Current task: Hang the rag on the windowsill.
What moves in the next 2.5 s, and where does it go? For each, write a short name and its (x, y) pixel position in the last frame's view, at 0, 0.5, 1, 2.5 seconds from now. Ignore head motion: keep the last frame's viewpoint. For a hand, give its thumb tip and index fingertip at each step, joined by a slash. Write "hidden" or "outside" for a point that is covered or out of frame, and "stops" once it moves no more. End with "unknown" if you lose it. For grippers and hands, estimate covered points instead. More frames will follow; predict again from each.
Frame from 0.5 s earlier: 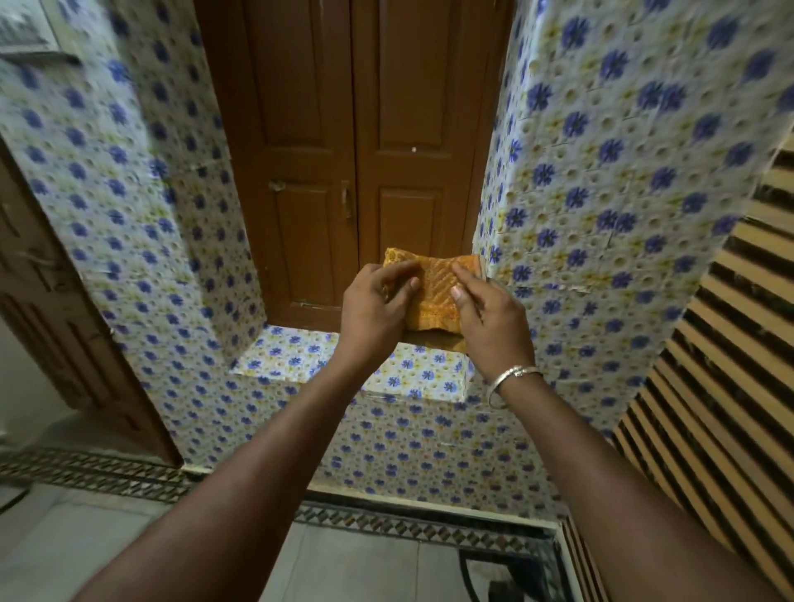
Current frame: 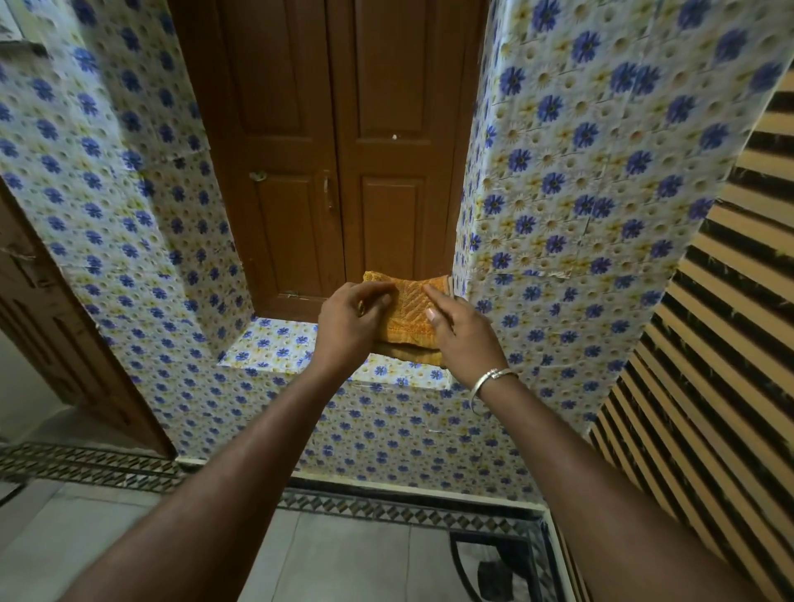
folded orange rag: (408, 317) (382, 311) (386, 331) (389, 340)
left hand: (386, 294)/(391, 282) (363, 298)/(372, 288) (368, 329)/(377, 319) (384, 331)/(382, 327)
right hand: (433, 307)/(428, 280) (394, 316)/(395, 288) (397, 339)/(395, 318) (391, 337)/(398, 333)

